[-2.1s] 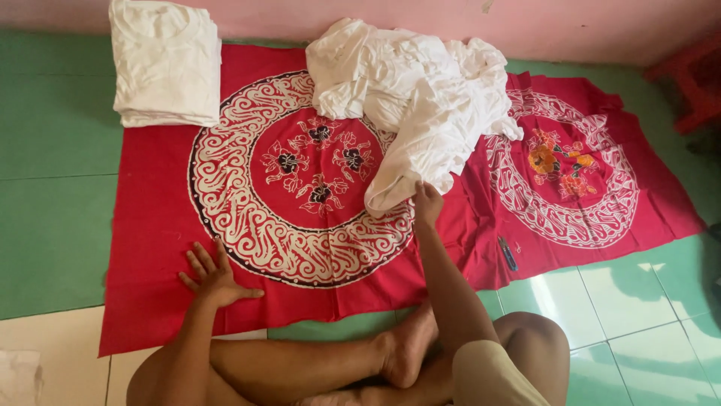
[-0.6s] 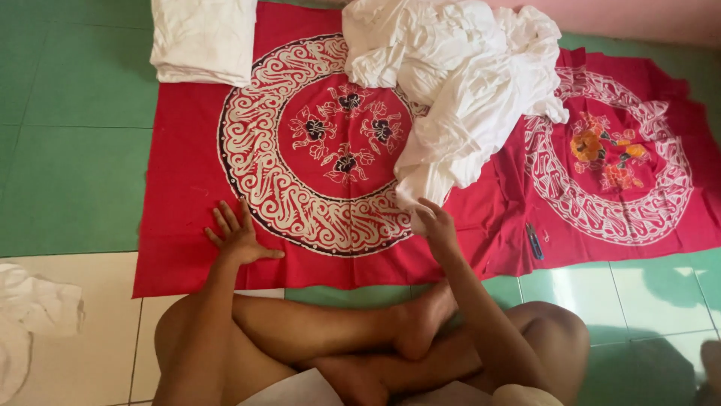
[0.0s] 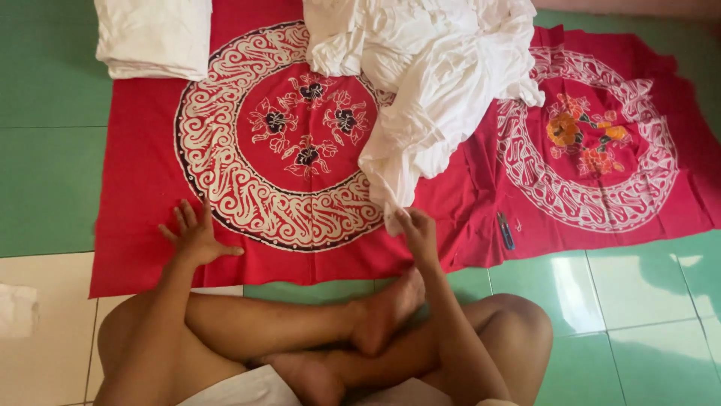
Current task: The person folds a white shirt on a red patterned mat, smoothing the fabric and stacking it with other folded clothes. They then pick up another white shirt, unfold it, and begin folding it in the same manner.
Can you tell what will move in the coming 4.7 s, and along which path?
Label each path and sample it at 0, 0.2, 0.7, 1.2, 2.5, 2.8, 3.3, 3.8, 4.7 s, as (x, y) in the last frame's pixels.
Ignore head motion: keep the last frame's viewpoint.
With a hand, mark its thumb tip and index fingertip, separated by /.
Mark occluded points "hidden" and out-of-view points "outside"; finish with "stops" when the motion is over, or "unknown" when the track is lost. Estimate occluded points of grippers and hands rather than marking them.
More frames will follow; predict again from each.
white T-shirt: (415, 138) (410, 139) (367, 154) (324, 154) (266, 158) (263, 164) (286, 165) (298, 174) (289, 172)
pile of crumpled white shirts: (411, 32) (411, 32) (411, 32) (411, 32) (408, 27) (408, 34) (423, 32) (425, 36) (418, 33)
left hand: (245, 253)/(208, 197) (288, 234)/(280, 209) (258, 192)/(267, 195) (205, 168)/(204, 160) (149, 170)/(129, 160) (146, 171)/(147, 166) (157, 174)/(158, 173) (178, 180)/(178, 182) (195, 176)/(163, 161)
right hand: (397, 210)/(396, 216) (359, 230)/(355, 230) (364, 237)/(359, 212) (383, 205)/(394, 165) (386, 103)/(395, 74) (359, 131)/(355, 114) (409, 85)/(421, 77) (421, 88)/(447, 59) (367, 62)/(375, 30)

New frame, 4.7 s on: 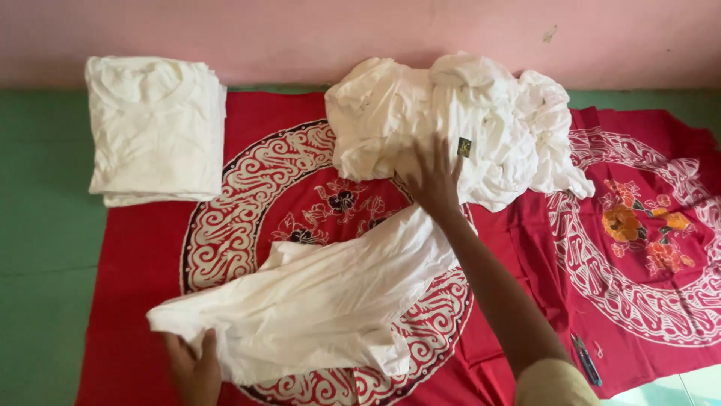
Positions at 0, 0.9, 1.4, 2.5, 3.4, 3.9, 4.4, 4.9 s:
white T-shirt: (321, 304) (369, 364) outside (403, 386) outside (386, 405) (336, 384) (339, 383)
left hand: (209, 331)/(168, 313) (240, 376)/(249, 378) outside outside outside outside outside outside/(268, 401)
right hand: (407, 173)/(418, 142) (492, 390)/(494, 360) outside outside outside (465, 365)/(464, 350) (301, 315)/(283, 283) outside/(346, 404)

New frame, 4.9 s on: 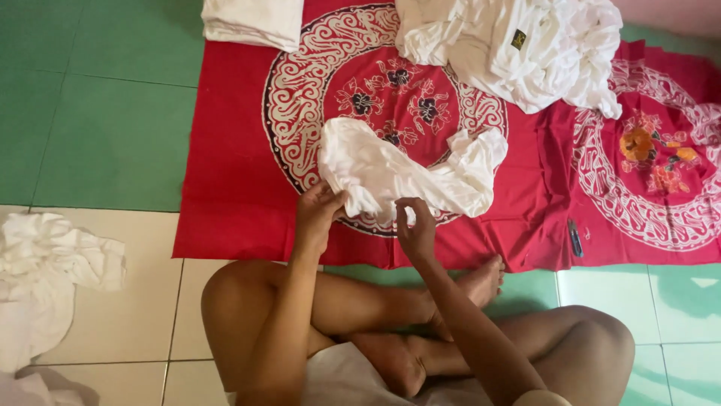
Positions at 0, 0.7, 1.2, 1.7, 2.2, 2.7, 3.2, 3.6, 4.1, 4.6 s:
white T-shirt: (400, 175) (380, 171) (380, 165) (384, 162) (375, 160) (376, 158) (406, 159) (408, 183) (404, 189) (405, 188)
left hand: (350, 193)/(345, 183) (305, 180)/(291, 163) (299, 177)/(294, 163) (300, 175)/(288, 162) (294, 171)/(282, 161) (305, 176)/(292, 172) (304, 178)/(291, 170) (309, 193)/(303, 192) (310, 188)/(312, 188) (326, 204)/(308, 174)
right hand: (402, 205)/(398, 200) (461, 164)/(468, 158) (445, 136)/(448, 118) (460, 163)/(488, 133) (468, 107)/(476, 90) (465, 141)/(478, 127) (545, 165)/(549, 140) (526, 216)/(519, 212) (505, 199)/(506, 201) (505, 194)/(510, 197)

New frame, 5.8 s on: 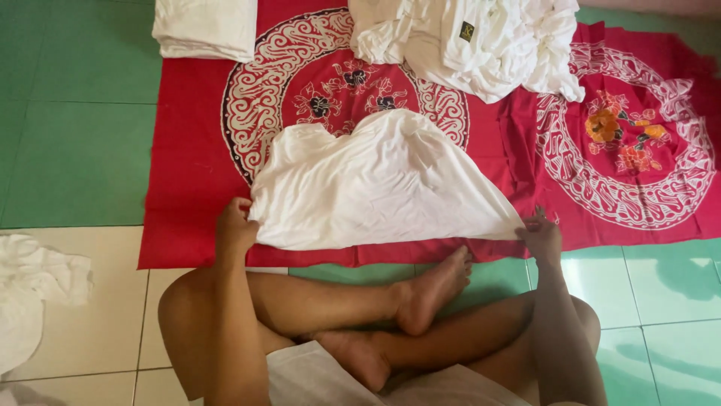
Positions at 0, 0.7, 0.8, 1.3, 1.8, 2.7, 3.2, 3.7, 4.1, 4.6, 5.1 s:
white T-shirt: (372, 192) (380, 186) (377, 186) (377, 198) (373, 185) (366, 154) (373, 151) (379, 156) (387, 162) (389, 166) (383, 163)
left hand: (258, 222)/(248, 204) (320, 142)/(335, 116) (323, 145)/(336, 122) (309, 175)/(308, 162) (308, 124)/(299, 119) (253, 59)/(259, 55) (250, 134)/(251, 132) (266, 229)/(258, 233) (257, 209)/(244, 214) (263, 221)/(242, 226) (256, 215)/(256, 218)
right hand: (515, 229)/(524, 220) (428, 126)/(442, 89) (417, 130)/(428, 90) (432, 185)/(429, 171) (444, 153)/(445, 148) (458, 79)/(457, 78) (489, 166)/(500, 146) (498, 217)/(515, 205) (527, 218)/(534, 220) (532, 229)/(541, 220) (529, 230)/(536, 227)

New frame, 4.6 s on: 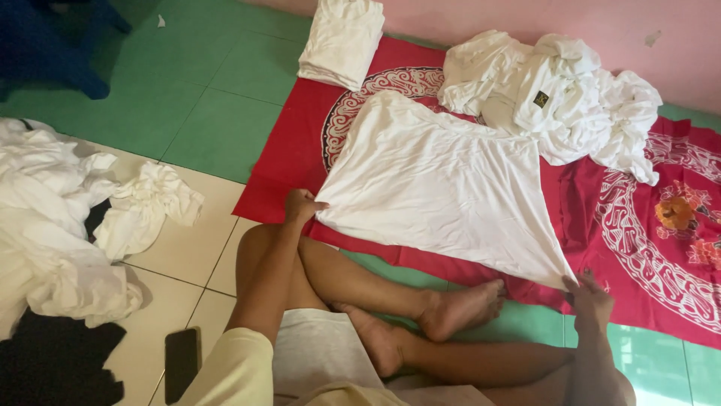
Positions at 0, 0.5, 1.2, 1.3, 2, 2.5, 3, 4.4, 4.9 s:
left hand: (329, 206)/(313, 205) (325, 201)/(324, 203) (305, 197)/(305, 200) (307, 205)/(304, 206) (326, 212)/(314, 214) (325, 205)/(327, 202) (332, 212)/(313, 209) (321, 180)/(313, 183) (316, 186)/(313, 186)
right hand: (564, 277)/(575, 272) (563, 280)/(571, 282) (568, 285)/(583, 287) (567, 292)/(576, 292) (553, 297)/(566, 294) (557, 300)/(559, 296) (573, 300)/(562, 287) (564, 294)/(567, 296) (569, 299)/(572, 302)

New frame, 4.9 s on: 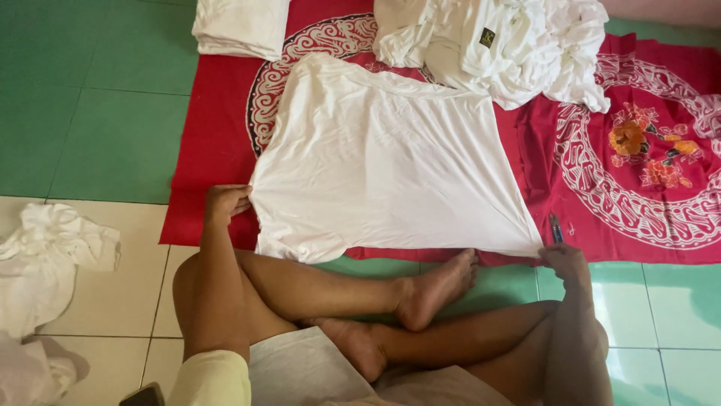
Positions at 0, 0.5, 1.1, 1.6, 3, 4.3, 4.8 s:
left hand: (254, 188)/(252, 187) (257, 191)/(253, 189) (259, 185)/(251, 186) (251, 188)/(245, 188) (263, 167)/(250, 164) (281, 98)/(271, 93) (272, 98)/(265, 99)
right hand: (541, 250)/(544, 252) (526, 240)/(536, 234) (518, 208)/(530, 211) (541, 214)/(550, 222) (524, 184)/(532, 183) (504, 119)/(515, 117) (516, 117)/(516, 109)

